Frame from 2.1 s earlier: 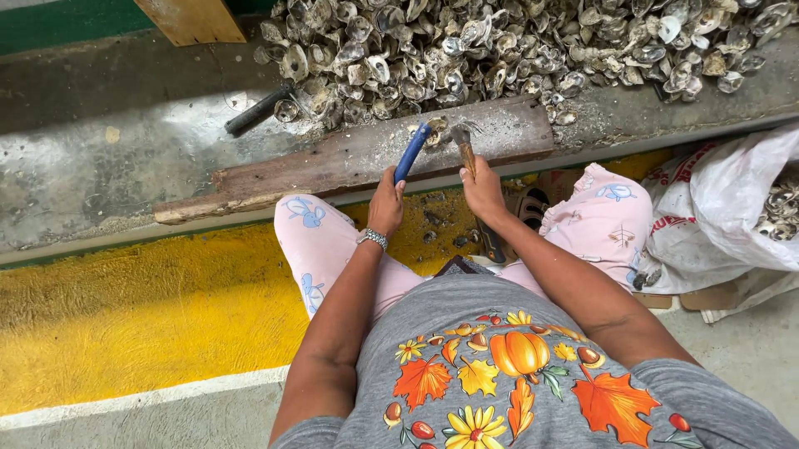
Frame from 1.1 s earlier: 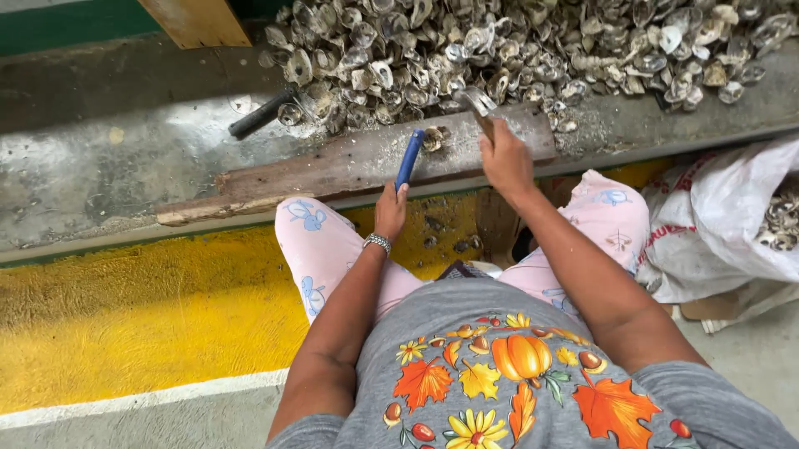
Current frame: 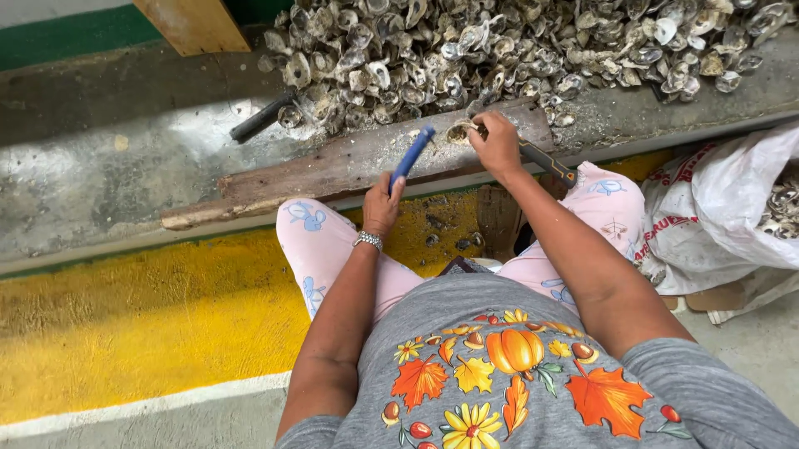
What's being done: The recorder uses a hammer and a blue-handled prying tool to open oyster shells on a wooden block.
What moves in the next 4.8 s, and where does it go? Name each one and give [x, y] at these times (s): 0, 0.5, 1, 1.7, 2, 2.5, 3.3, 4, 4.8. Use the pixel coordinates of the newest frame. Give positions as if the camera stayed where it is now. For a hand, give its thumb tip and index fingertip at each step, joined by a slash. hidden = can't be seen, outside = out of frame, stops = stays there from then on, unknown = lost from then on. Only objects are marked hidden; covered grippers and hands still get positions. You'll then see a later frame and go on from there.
blue-handled prying tool: [411, 157] [403, 142] [351, 135] [350, 129] [332, 127] [393, 115] [391, 115] [390, 116] [378, 139]
pale cupped oyster shell: [459, 131] [554, 150] hidden hidden hidden hidden hidden hidden hidden
rough gray oyster shell: hidden hidden hidden hidden hidden hidden [458, 98] [442, 131] [437, 146]
left hand: [401, 177]/[393, 175] [390, 164]/[382, 164] [359, 159]/[355, 161] [358, 154]/[353, 159] [351, 153]/[339, 151] [396, 147]/[385, 142] [393, 146]/[379, 138] [390, 140]/[378, 136] [424, 144]/[423, 139]
right hand: [472, 133]/[477, 126] [568, 152]/[571, 144] [756, 196]/[753, 200] [544, 127]/[543, 124] [530, 129]/[529, 126] [474, 83]/[477, 84] [462, 107]/[456, 103] [455, 135]/[453, 131] [492, 132]/[503, 112]

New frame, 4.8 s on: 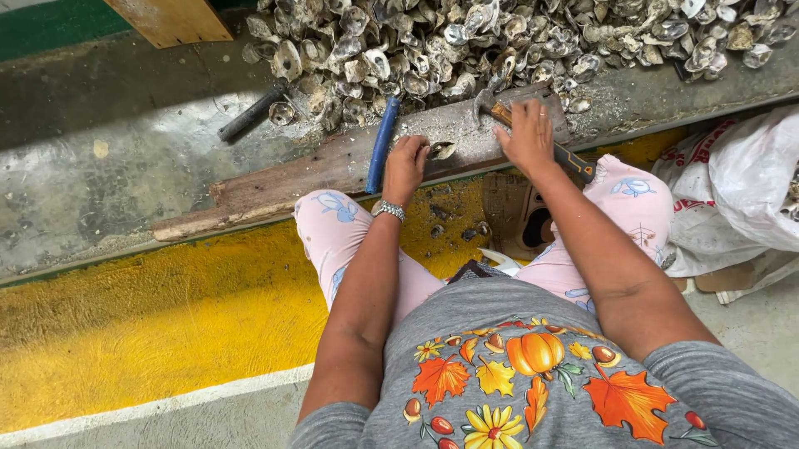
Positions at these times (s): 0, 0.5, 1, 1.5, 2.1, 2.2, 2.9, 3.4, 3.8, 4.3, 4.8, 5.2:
claw hammer with orange and black handle: [534, 135] [498, 155] [465, 176] [466, 169] [460, 169] [462, 168] [472, 157] [537, 121] [532, 126] stops
rough gray oyster shell: [439, 151] [431, 163] [423, 156] [423, 149] [417, 150] [418, 151] [412, 146] [419, 158] [413, 163] [406, 169] [413, 161] [424, 136]
small round oyster shell: hidden hidden hidden hidden hidden hidden [502, 154] [502, 154] [496, 144] [463, 157] stops
left hand: [426, 149]/[424, 144] [417, 162]/[419, 153] [416, 160]/[415, 153] [419, 153]/[416, 150] [416, 154]/[413, 150] [414, 154]/[412, 150] [413, 152]/[407, 145] [414, 162]/[409, 146] [401, 157]/[396, 143] [404, 171]/[406, 162] [585, 198]/[595, 166] [372, 162]/[361, 150]
right hand: [496, 131]/[507, 109] [486, 144]/[486, 140] [466, 177]/[465, 175] [464, 173]/[470, 177] [459, 173]/[470, 179] [460, 170]/[467, 180] [469, 165]/[477, 174] [527, 131]/[542, 113] [494, 149]/[486, 134] [417, 166]/[408, 147] [424, 153]/[420, 146] [432, 139]/[429, 134]

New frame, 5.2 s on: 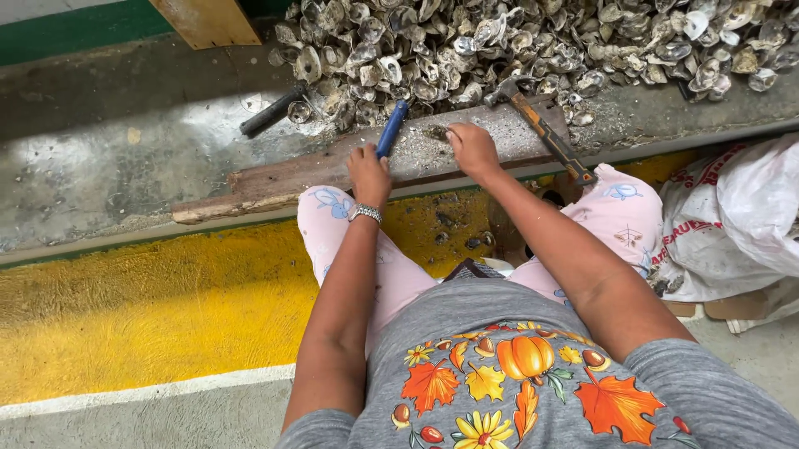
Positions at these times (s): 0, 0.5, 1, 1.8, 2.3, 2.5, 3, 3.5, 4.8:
claw hammer with orange and black handle: [546, 131] [546, 135] [500, 147] [467, 160] [477, 153] [473, 166] [549, 117] [529, 124] [529, 124]
blue-handled prying tool: [390, 133] [395, 130] [411, 155] [414, 160] [415, 162] [415, 164] [410, 156] [425, 151] [416, 141]
rough gray oyster shell: [438, 132] [438, 153] [438, 153] [438, 153] [438, 153] [438, 153] [438, 153] [456, 140] [466, 137]
left hand: [386, 158]/[376, 145] [390, 165]/[377, 150] [399, 179]/[391, 165] [402, 182]/[396, 169] [404, 184]/[396, 169] [404, 186]/[397, 171] [404, 181]/[395, 166] [414, 175]/[407, 159] [411, 166]/[402, 149]
right hand: [446, 139]/[443, 135] [545, 158]/[565, 138] [491, 168]/[498, 151] [477, 186]/[482, 149] [480, 180]/[490, 149] [479, 181]/[488, 154] [534, 132]/[545, 129] [459, 135]/[463, 126] [474, 138]/[472, 131]

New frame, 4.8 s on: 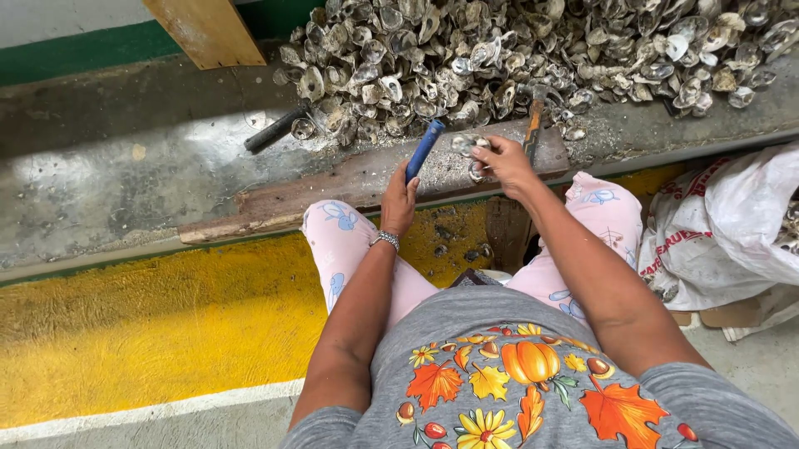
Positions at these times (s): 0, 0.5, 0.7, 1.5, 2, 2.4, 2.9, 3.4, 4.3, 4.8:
claw hammer with orange and black handle: [532, 137] [532, 137] [532, 137] [532, 137] [532, 137] [531, 135] [535, 131] [498, 169] [490, 173] [516, 143]
blue-handled prying tool: [422, 151] [417, 147] [420, 151] [404, 145] [419, 142] [429, 154] [434, 158] [439, 159] [439, 159] [445, 168]
small round oyster shell: [477, 171] [477, 171] [477, 171] [477, 171] [447, 140] [448, 144] [448, 144] [448, 144] [448, 144] [461, 152]
left hand: [416, 176]/[407, 160] [413, 174]/[404, 158] [415, 174]/[404, 160] [402, 166]/[397, 164] [415, 166]/[409, 160] [422, 173]/[413, 170] [425, 176]/[417, 170] [429, 180]/[419, 176] [429, 183]/[419, 184] [436, 184]/[423, 186]
right hand: [477, 149]/[474, 143] [781, 145]/[759, 149] [565, 166]/[560, 169] [474, 177]/[477, 182] [459, 142]/[458, 131] [519, 153]/[545, 143] [525, 163]/[533, 148] [500, 201]/[509, 186] [492, 202]/[501, 191] [501, 154]/[515, 160]

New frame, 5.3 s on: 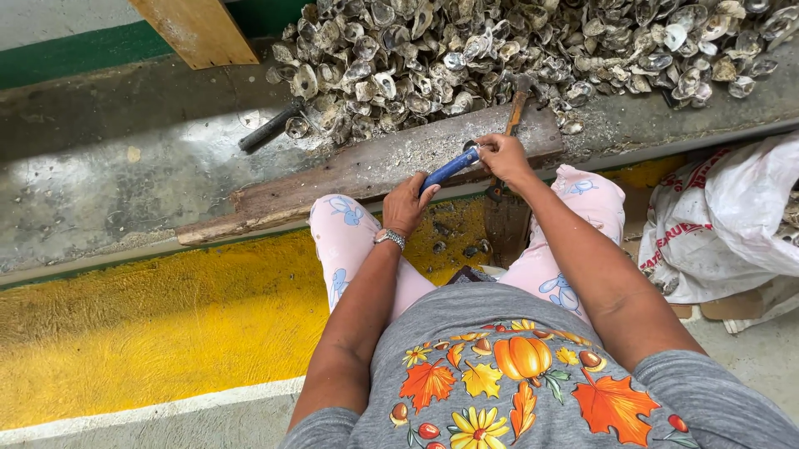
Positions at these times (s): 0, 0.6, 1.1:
blue-handled prying tool: [451, 167] [410, 150] [404, 146]
left hand: [438, 186]/[425, 182] [408, 168]/[402, 169] [404, 168]/[396, 168]
right hand: [477, 152]/[474, 142] [492, 148]/[492, 139] [779, 155]/[755, 161]

